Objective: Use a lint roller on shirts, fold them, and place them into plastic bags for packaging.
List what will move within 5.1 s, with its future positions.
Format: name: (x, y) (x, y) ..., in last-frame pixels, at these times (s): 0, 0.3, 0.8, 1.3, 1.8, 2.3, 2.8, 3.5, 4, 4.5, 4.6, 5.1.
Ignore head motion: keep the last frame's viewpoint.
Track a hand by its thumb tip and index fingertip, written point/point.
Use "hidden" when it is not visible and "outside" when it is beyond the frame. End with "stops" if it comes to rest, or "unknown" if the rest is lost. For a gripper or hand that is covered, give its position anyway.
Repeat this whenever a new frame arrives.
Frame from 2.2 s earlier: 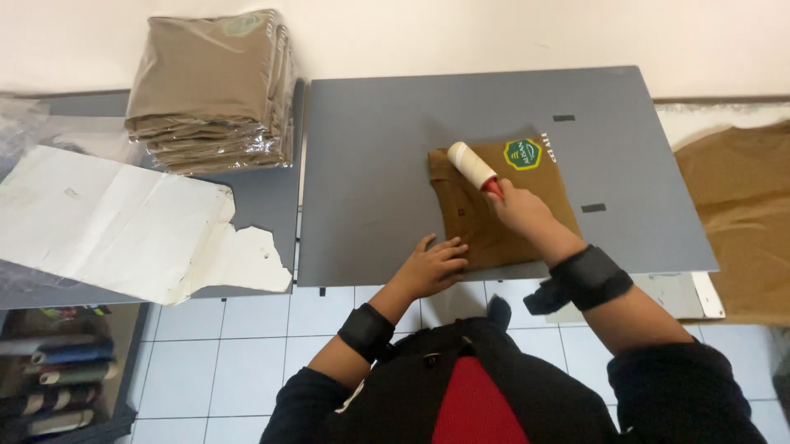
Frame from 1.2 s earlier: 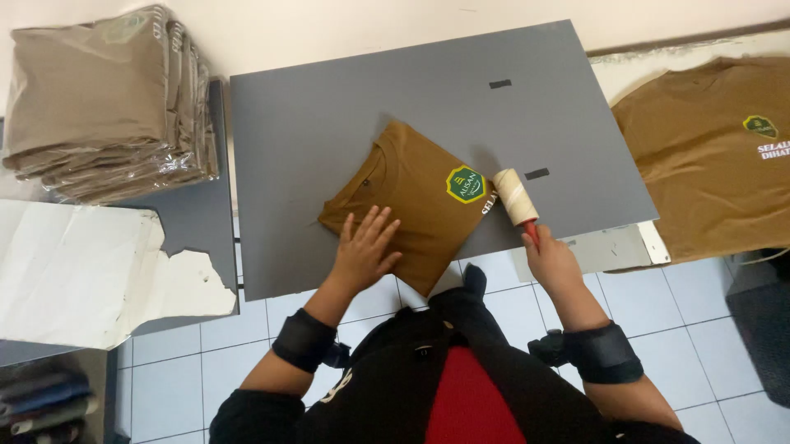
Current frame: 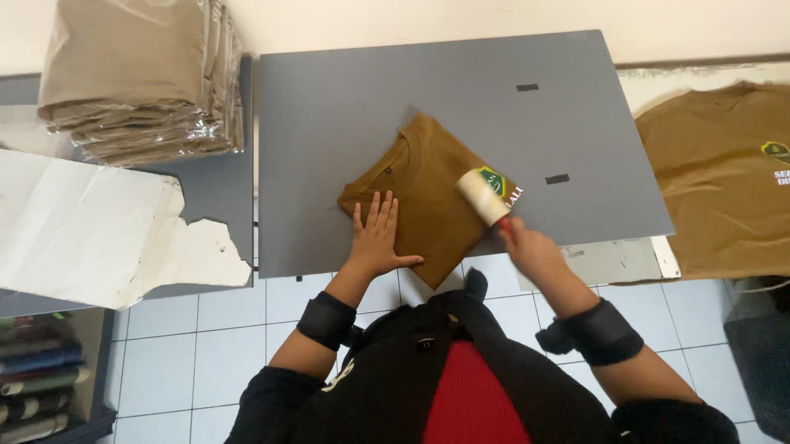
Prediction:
lint roller with red handle: (488, 202) (466, 212) (457, 218) (455, 218) (445, 217) (431, 221) (433, 195) (480, 144) (526, 190) (617, 194) (615, 187) (586, 177)
left hand: (421, 263)/(391, 199) (416, 264)/(390, 200) (409, 271)/(395, 206) (402, 273)/(401, 212) (409, 243)/(388, 197) (412, 250)/(376, 196) (411, 251)/(376, 197) (412, 249)/(374, 196) (410, 246)/(374, 196) (399, 238)/(395, 207) (408, 247)/(393, 210) (448, 247)/(459, 211)
right hand: (504, 234)/(517, 228) (485, 241)/(496, 233) (477, 247)/(488, 239) (480, 246)/(488, 236) (467, 245)/(478, 233) (456, 246)/(466, 235) (458, 219)/(469, 210) (486, 172)/(500, 171) (531, 225)/(544, 222) (610, 222)/(628, 221) (608, 219)/(629, 216) (589, 211)/(603, 204)

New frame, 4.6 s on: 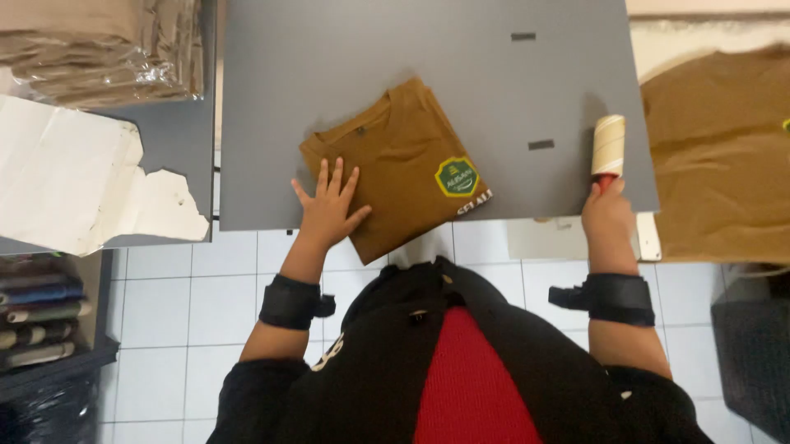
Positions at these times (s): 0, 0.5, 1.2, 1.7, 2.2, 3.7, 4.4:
folded brown T-shirt with green logo: (394, 169) (391, 158) (469, 111) (445, 152) (446, 143) (430, 125) (427, 125)
lint roller with red handle: (607, 153) (576, 140) (568, 143) (585, 153) (592, 152) (459, 181) (484, 149)
left hand: (369, 209)/(354, 169) (414, 211)/(426, 173) (467, 126)/(460, 95) (398, 186)/(374, 154) (427, 194)/(409, 149) (424, 212)/(386, 138) (424, 210)/(381, 136)
right hand: (595, 189)/(620, 186) (575, 179)/(593, 171) (573, 182)/(585, 174) (582, 189)/(598, 187) (584, 189)/(606, 186) (480, 212)/(493, 203) (490, 187)/(507, 181)

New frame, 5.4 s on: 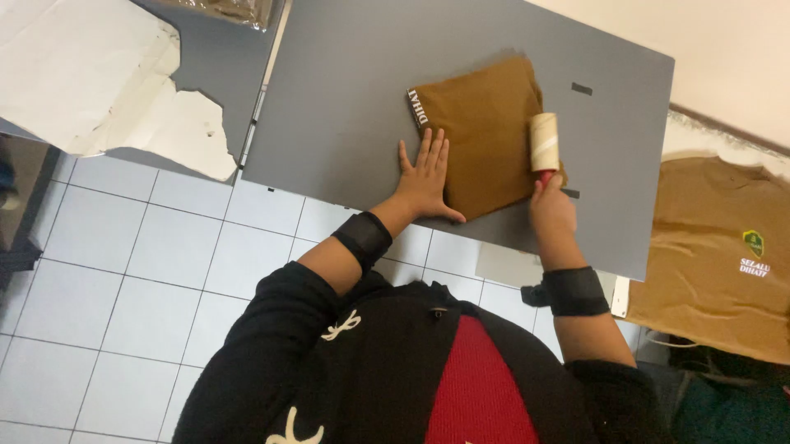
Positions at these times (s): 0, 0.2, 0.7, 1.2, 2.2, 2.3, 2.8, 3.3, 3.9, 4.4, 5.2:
folded brown T-shirt with green logo: (488, 137) (489, 137) (485, 133) (484, 131) (491, 154) (496, 151) (488, 158) (461, 158) (467, 168) stops
lint roller with red handle: (544, 149) (469, 169) (469, 151) (473, 117) (495, 157) (479, 166) (491, 172) (465, 150) (463, 154) (468, 158) (470, 126)
left hand: (463, 224)/(442, 140) (460, 224)/(438, 145) (461, 224)/(439, 143) (463, 219)/(443, 140) (451, 216)/(450, 148) (454, 206)/(450, 145) (487, 199)/(471, 190) (444, 169)/(440, 142) (449, 173)/(434, 166) (451, 172)/(435, 166) (458, 142)/(442, 138)
right hand: (540, 181)/(558, 178) (481, 203)/(496, 201) (478, 186)/(493, 184) (485, 152)/(500, 146) (500, 193)/(514, 190) (489, 203)/(501, 200) (498, 219)/(499, 203) (482, 238)/(483, 212) (509, 218)/(511, 194) (511, 218)/(516, 193) (511, 214)/(523, 192)

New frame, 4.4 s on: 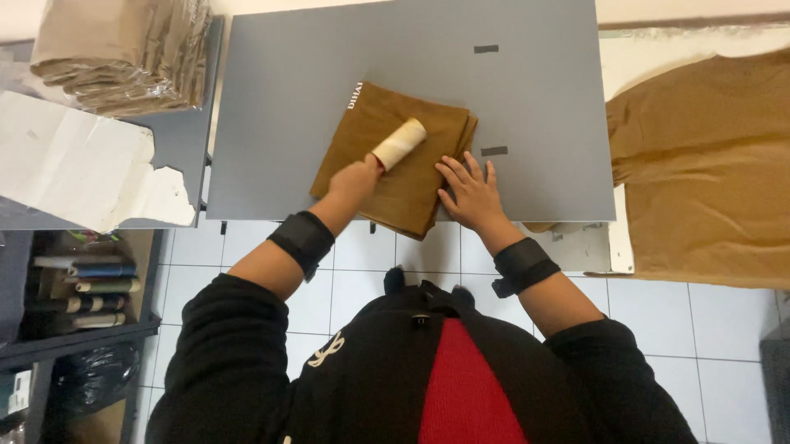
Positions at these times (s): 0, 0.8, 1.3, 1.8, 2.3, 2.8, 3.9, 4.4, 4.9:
folded brown T-shirt with green logo: (396, 158) (404, 161) (405, 163) (402, 161) (397, 168) (397, 166) (402, 148) (386, 136) (390, 139)
lint roller with red handle: (394, 148) (387, 118) (381, 109) (437, 135) (416, 166) (393, 172) (375, 177) (354, 166) (370, 198)
left hand: (379, 167)/(366, 166) (379, 137)/(368, 138) (379, 127)/(367, 131) (420, 153)/(407, 150) (395, 182)/(382, 179) (379, 194)/(367, 188) (365, 204)/(350, 203) (347, 192)/(332, 193) (358, 224)/(345, 221)
right hand: (441, 193)/(439, 166) (442, 188)/(452, 163) (442, 192)/(452, 167) (443, 192)/(453, 168) (441, 192)/(451, 168) (441, 189)/(449, 164) (437, 177)/(448, 153) (431, 177)/(429, 151) (436, 185)/(436, 157)

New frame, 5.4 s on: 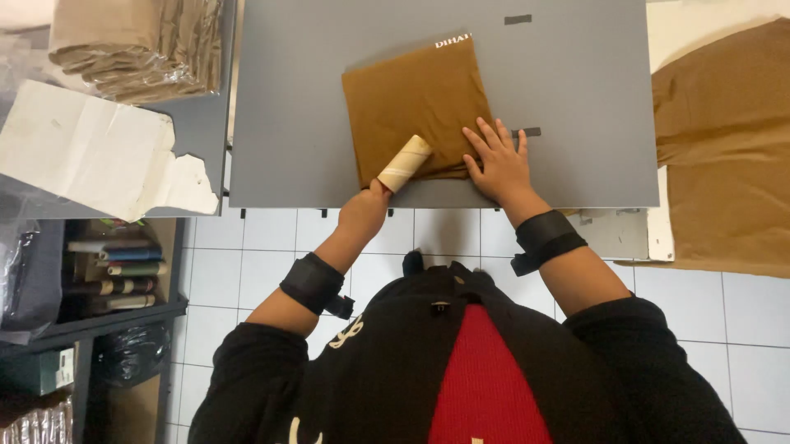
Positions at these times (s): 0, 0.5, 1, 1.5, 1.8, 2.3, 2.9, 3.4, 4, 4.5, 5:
folded brown T-shirt with green logo: (417, 112) (421, 112) (423, 112) (422, 113) (421, 118) (423, 112) (417, 115) (416, 118) (420, 121) (420, 121) (444, 139)
lint roller with red handle: (400, 168) (414, 158) (426, 159) (427, 146) (390, 96) (399, 78) (378, 93) (362, 153) (496, 143) (583, 168) (667, 269)
left hand: (388, 192)/(375, 193) (393, 178)/(381, 177) (407, 178)/(394, 175) (406, 166)/(394, 163) (378, 115)/(368, 116) (389, 99)/(377, 99) (370, 117)/(359, 118) (355, 181)/(343, 182) (453, 180)/(460, 160) (468, 125)/(478, 106) (425, 92)/(419, 73)
right hand: (465, 158)/(465, 129) (467, 161)/(469, 131) (470, 164)/(473, 133) (469, 165)/(473, 135) (469, 167)/(471, 137) (469, 163)/(472, 132) (469, 163)/(471, 133) (466, 163)/(467, 134) (465, 177)/(456, 156) (555, 197)/(545, 190) (628, 287)/(620, 277)

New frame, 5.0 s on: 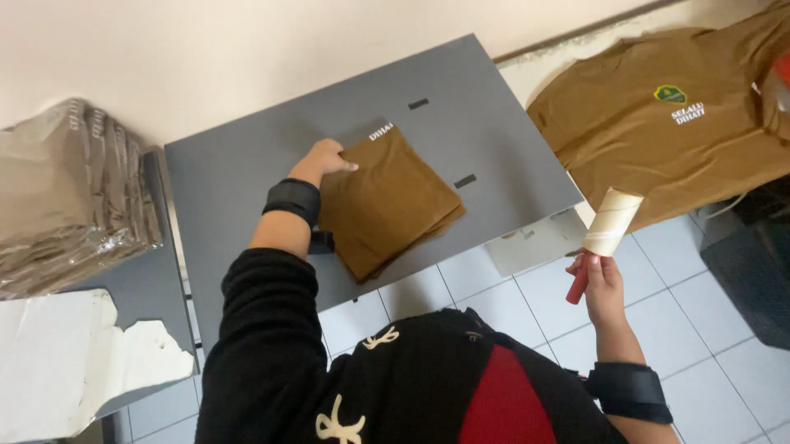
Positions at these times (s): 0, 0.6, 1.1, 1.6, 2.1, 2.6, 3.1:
folded brown T-shirt with green logo: (385, 201) (348, 144) (372, 175) (370, 181) (364, 182) (357, 180) (365, 176)
lint roller with red handle: (607, 231) (587, 216) (500, 198) (406, 223) (389, 238) (384, 214) (524, 80)
left hand: (355, 169)/(342, 155) (369, 176)/(373, 165) (394, 252)/(386, 222) (369, 263)/(364, 240) (362, 267)/(359, 246) (357, 267)/(353, 245) (356, 261)/(338, 233)
right hand: (591, 256)/(579, 252) (584, 242)/(574, 243) (517, 234)/(516, 219) (437, 246)/(435, 224) (418, 260)/(417, 241) (413, 240)/(410, 219) (542, 101)/(552, 95)

